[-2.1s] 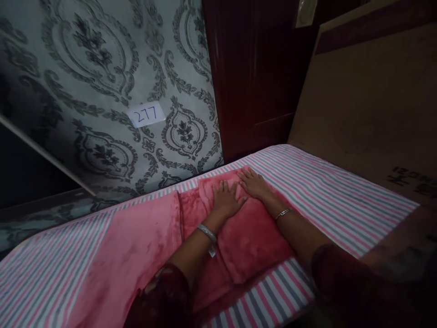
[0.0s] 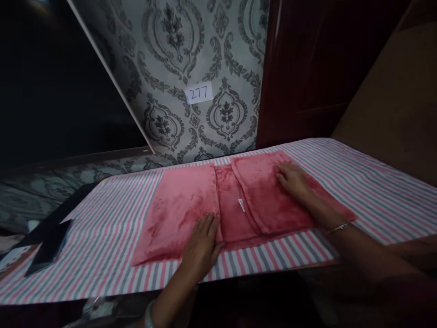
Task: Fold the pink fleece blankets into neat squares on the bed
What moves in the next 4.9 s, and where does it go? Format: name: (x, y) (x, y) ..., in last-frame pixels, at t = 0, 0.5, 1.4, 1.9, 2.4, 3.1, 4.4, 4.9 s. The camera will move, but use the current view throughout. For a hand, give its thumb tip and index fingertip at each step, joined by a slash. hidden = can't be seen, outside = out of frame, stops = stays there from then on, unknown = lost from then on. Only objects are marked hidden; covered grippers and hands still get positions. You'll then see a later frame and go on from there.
left hand: (219, 243)/(220, 218) (214, 241)/(216, 219) (210, 237)/(220, 232) (217, 237)/(224, 228) (220, 233)/(222, 216) (219, 233)/(222, 216) (240, 155)/(235, 159) (237, 156)/(232, 160)
right hand: (275, 174)/(269, 165) (209, 177)/(211, 166) (215, 175)/(210, 169) (215, 174)/(211, 169) (253, 200)/(250, 187) (256, 204)/(247, 195) (238, 206)/(234, 190) (264, 158)/(265, 149)

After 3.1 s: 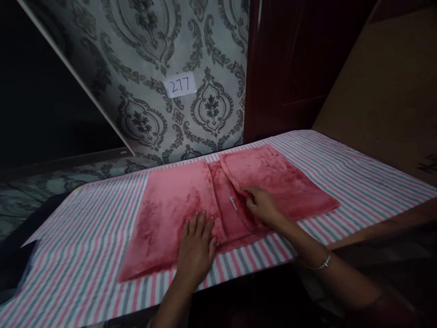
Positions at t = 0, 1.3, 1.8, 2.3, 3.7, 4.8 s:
left hand: (212, 236)/(213, 218) (228, 152)/(224, 156) (225, 153)/(220, 157) unknown
right hand: (247, 201)/(238, 192) (230, 206)/(224, 189) (252, 154)/(252, 144) (252, 157)/(253, 150) (249, 215)/(239, 198) (223, 247)/(204, 236)

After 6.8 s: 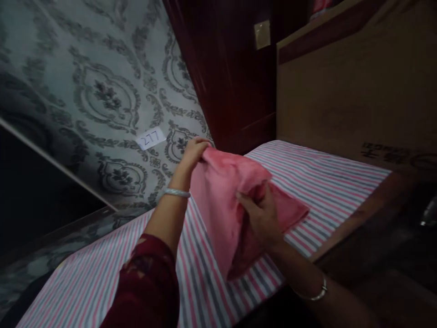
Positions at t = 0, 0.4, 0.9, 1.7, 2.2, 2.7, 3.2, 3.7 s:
pink fleece blanket: (232, 200) (244, 212) (245, 212) (247, 215) (231, 190) (165, 166) (195, 232) (194, 230)
left hand: (209, 145)/(209, 142) (237, 164)/(234, 163) (234, 162)/(233, 164) (241, 166)/(238, 168) (186, 148)/(188, 137) (96, 199)/(83, 189) (140, 298)/(145, 292) (155, 281)/(158, 283)
right hand: (237, 192)/(243, 176) (293, 189)/(285, 189) (298, 199)/(294, 194) (292, 203)/(292, 194) (281, 186)/(276, 167) (219, 153)/(208, 130) (251, 231)/(247, 221) (241, 224)/(248, 227)

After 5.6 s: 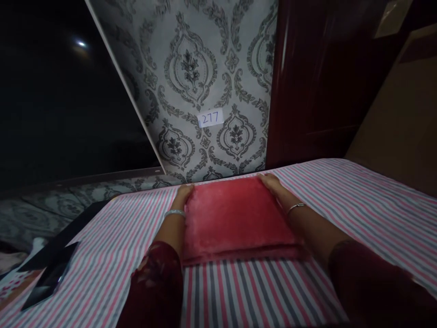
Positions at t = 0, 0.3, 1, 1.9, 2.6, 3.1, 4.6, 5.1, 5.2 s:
right hand: (257, 175)/(261, 176) (259, 182)/(261, 184) (264, 193)/(268, 182) (279, 211)/(280, 195) (241, 216)/(241, 201) (241, 216)/(240, 201) (268, 241)/(260, 222) (240, 219)/(234, 206) (239, 221)/(233, 206)

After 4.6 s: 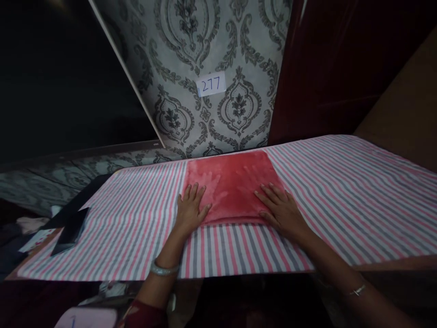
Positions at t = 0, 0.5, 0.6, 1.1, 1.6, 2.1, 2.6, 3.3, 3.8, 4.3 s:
left hand: (207, 204)/(204, 188) (228, 195)/(223, 179) (230, 197)/(224, 181) (232, 202)/(225, 185) (231, 202)/(225, 185) (231, 201)/(225, 184) (208, 188)/(205, 178) (205, 194)/(200, 183) unknown
right hand: (260, 209)/(254, 193) (235, 190)/(230, 178) (234, 191)/(230, 179) (235, 196)/(231, 184) (235, 195)/(230, 184) (235, 195)/(230, 184) (257, 178)/(255, 163) (251, 189)/(251, 177) (251, 189)/(252, 177) (249, 171)/(247, 160)

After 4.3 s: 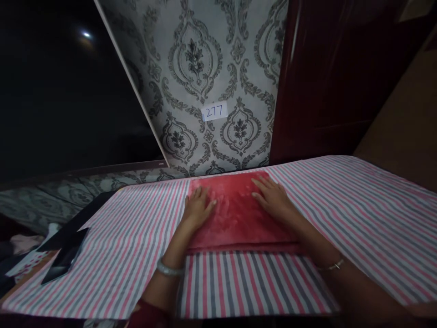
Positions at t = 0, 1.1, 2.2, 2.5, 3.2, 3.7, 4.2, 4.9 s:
left hand: (213, 201)/(208, 188) (229, 197)/(223, 186) (233, 222)/(229, 203) (233, 221)/(229, 203) (231, 232)/(231, 212) (243, 256)/(240, 228) (235, 251)/(236, 230) (189, 236)/(188, 233)
right hand: (254, 192)/(251, 181) (235, 194)/(234, 184) (244, 216)/(241, 201) (243, 216)/(240, 200) (257, 225)/(248, 211) (254, 243)/(246, 225) (260, 241)/(250, 224) (294, 225)/(291, 221)

